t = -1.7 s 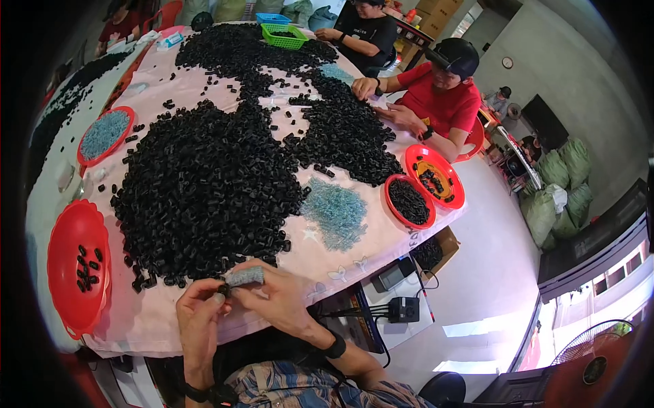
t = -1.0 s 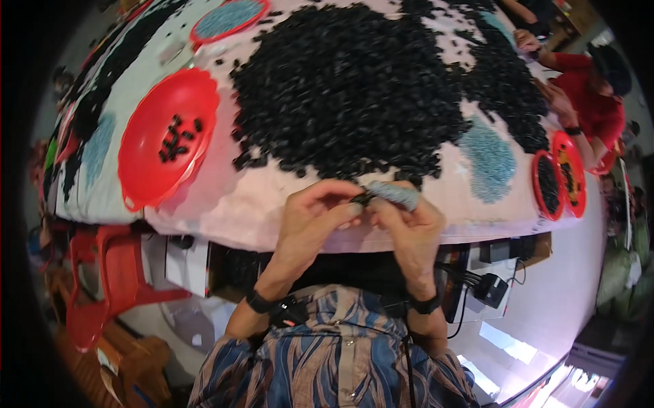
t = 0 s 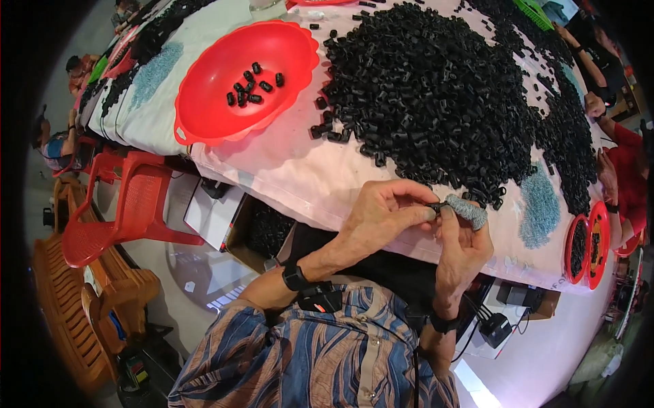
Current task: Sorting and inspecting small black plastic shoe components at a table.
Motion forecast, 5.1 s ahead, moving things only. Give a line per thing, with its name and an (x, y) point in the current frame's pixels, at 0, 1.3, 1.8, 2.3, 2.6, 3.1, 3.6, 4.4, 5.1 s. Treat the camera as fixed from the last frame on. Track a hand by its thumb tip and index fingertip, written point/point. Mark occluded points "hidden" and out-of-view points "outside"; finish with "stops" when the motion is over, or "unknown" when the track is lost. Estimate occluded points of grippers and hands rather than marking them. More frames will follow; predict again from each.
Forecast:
black plastic cord lock: (435, 208) hidden hidden (241, 111) stops
black plastic cord lock barrel: hidden hidden hidden hidden hidden (414, 186) (427, 202) (426, 198) (431, 214)
left hand: (426, 213)/(434, 201) (442, 201)/(442, 202) (284, 102)/(280, 96) (393, 190)/(397, 173) (399, 189)/(408, 177) (396, 189)/(402, 179) (420, 212)/(427, 201) (417, 206)/(425, 189) (424, 220)/(430, 204)
right hand: (444, 213)/(448, 204) (436, 214)/(447, 197) (472, 222)/(478, 211) (477, 226)/(482, 217) (490, 233)/(495, 225) (483, 224)/(489, 215) (521, 238)/(529, 227) (506, 225)/(511, 215) (446, 217)/(448, 208)

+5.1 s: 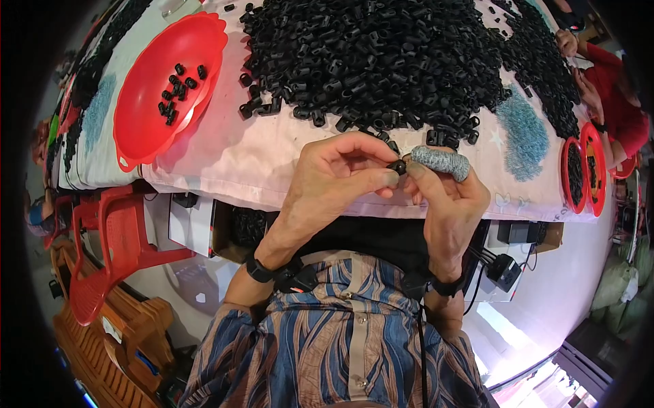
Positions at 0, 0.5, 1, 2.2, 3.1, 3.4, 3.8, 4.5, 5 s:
black plastic cord lock barrel: (396, 167) (377, 153) (376, 152) (380, 151) (386, 160) (387, 165) (388, 155) (401, 151) (393, 147)
small black plastic plunger: hidden hidden (420, 144) (415, 151) (396, 156) (393, 159) (393, 153) hidden hidden
left hand: (388, 175)/(392, 155) (373, 167)/(381, 143) (370, 163)/(378, 142) (373, 159)/(377, 141) (381, 170)/(384, 150) (380, 171)/(384, 155) (379, 162)/(386, 147) (388, 155)/(393, 143) (387, 158)/(392, 150)
right hand: (414, 167)/(416, 156) (437, 147)/(439, 134) (429, 153)/(432, 135) (419, 158)/(424, 145) (402, 165)/(406, 150) (405, 167)/(408, 155) (398, 163)/(403, 145) (387, 166)/(409, 145) (391, 167)/(404, 153)

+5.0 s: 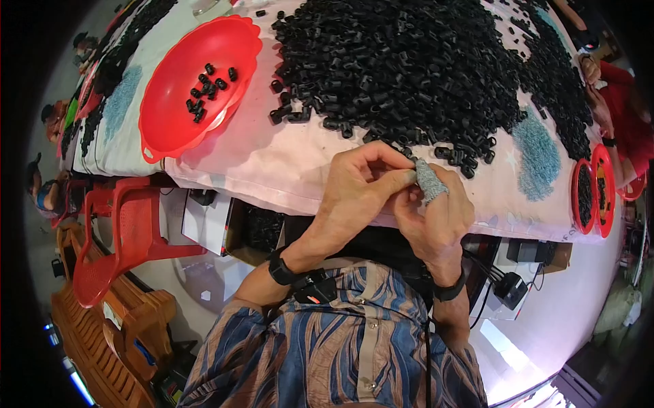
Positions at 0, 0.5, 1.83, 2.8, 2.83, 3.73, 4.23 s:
black plastic cord lock barrel: (414, 163) (245, 91) hidden hidden hidden hidden hidden
black plastic cord lock barrel: hidden hidden (379, 153) (376, 153) (375, 155) (415, 182) (416, 184)
tiny metal spring: hidden hidden hidden hidden hidden (434, 178) (421, 180)
left hand: (408, 174)/(412, 166) (245, 104)/(240, 94) (380, 160)/(378, 146) (379, 163)/(374, 145) (378, 165)/(375, 145) (404, 187)/(408, 170) (409, 194)/(411, 175)
right hand: (410, 182)/(424, 170) (447, 186)/(459, 169) (526, 193)/(532, 185) (523, 194)/(528, 183) (519, 192)/(524, 181) (446, 182)/(451, 166) (428, 189)/(431, 171)

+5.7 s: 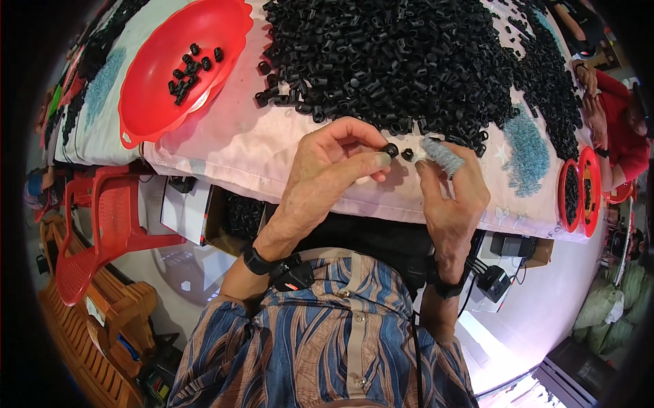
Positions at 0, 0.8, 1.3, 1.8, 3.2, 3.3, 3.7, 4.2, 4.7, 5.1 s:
small black plastic plunger: (408, 154) (420, 151) (405, 151) (399, 156) hidden hidden hidden hidden hidden hidden
black plastic cord lock barrel: hidden hidden hidden hidden hidden hidden hidden hidden (398, 142) (367, 146)
left hand: (384, 157)/(383, 143) (383, 160)/(387, 146) (389, 164)/(394, 146) (387, 168)/(393, 152) (388, 157)/(390, 152) (388, 157)/(390, 153) (366, 147)/(369, 133) (255, 79)/(247, 69) (400, 149)/(407, 130) (374, 156)/(378, 135)
right hand: (426, 166)/(433, 152) (422, 162)/(429, 148) (414, 159)/(417, 145) (410, 162)/(415, 151) (383, 171)/(405, 152) (382, 171)/(404, 154) (384, 177)/(406, 145) (460, 174)/(462, 160) (450, 178)/(454, 166) (450, 178)/(456, 165)

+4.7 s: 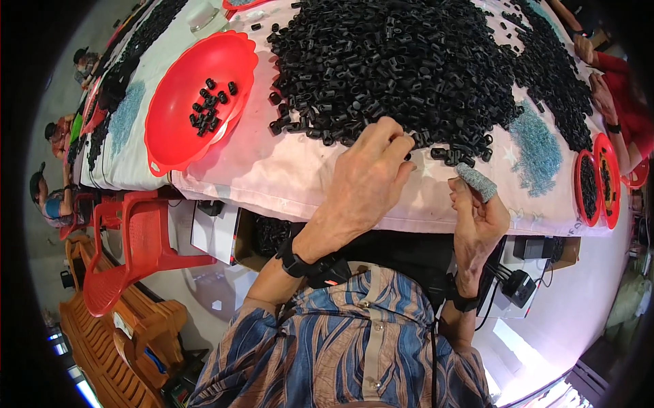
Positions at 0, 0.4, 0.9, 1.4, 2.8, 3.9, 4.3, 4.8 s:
black plastic cord lock barrel: (407, 156) (378, 163) (385, 163) (385, 163) hidden hidden hidden hidden
tiny tangled metal springs: hidden hidden hidden hidden hidden hidden (488, 191) (474, 188)
left hand: (407, 163)/(410, 145) (383, 172)/(384, 152) (358, 164)/(357, 142) (362, 157)/(368, 138) (428, 184)/(433, 172) (414, 184)/(417, 176) (459, 191)/(472, 175) (463, 192)/(469, 183)
right hand: (459, 186)/(462, 173) (459, 186)/(463, 173) (471, 187)/(473, 176) (538, 202)/(543, 188) (504, 182)/(509, 169) (497, 182)/(508, 170) (497, 189)/(497, 176) (478, 195)/(480, 176)

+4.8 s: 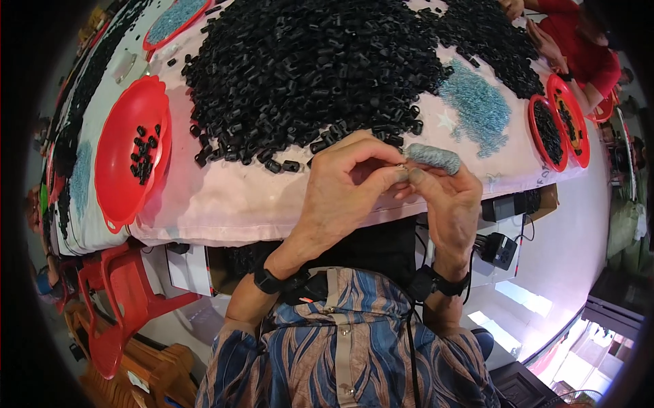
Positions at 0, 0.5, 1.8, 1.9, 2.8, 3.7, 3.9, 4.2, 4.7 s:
left hand: (396, 174)/(400, 163) (403, 179)/(400, 173) (510, 341)/(553, 285) outside/(596, 209) unknown
right hand: (413, 172)/(413, 152) (420, 179)/(424, 162) (439, 160)/(446, 144) (440, 160)/(447, 143) (433, 160)/(441, 143) (451, 165)/(455, 152) (427, 176)/(429, 161) (388, 180)/(394, 158) (380, 167)/(389, 141)

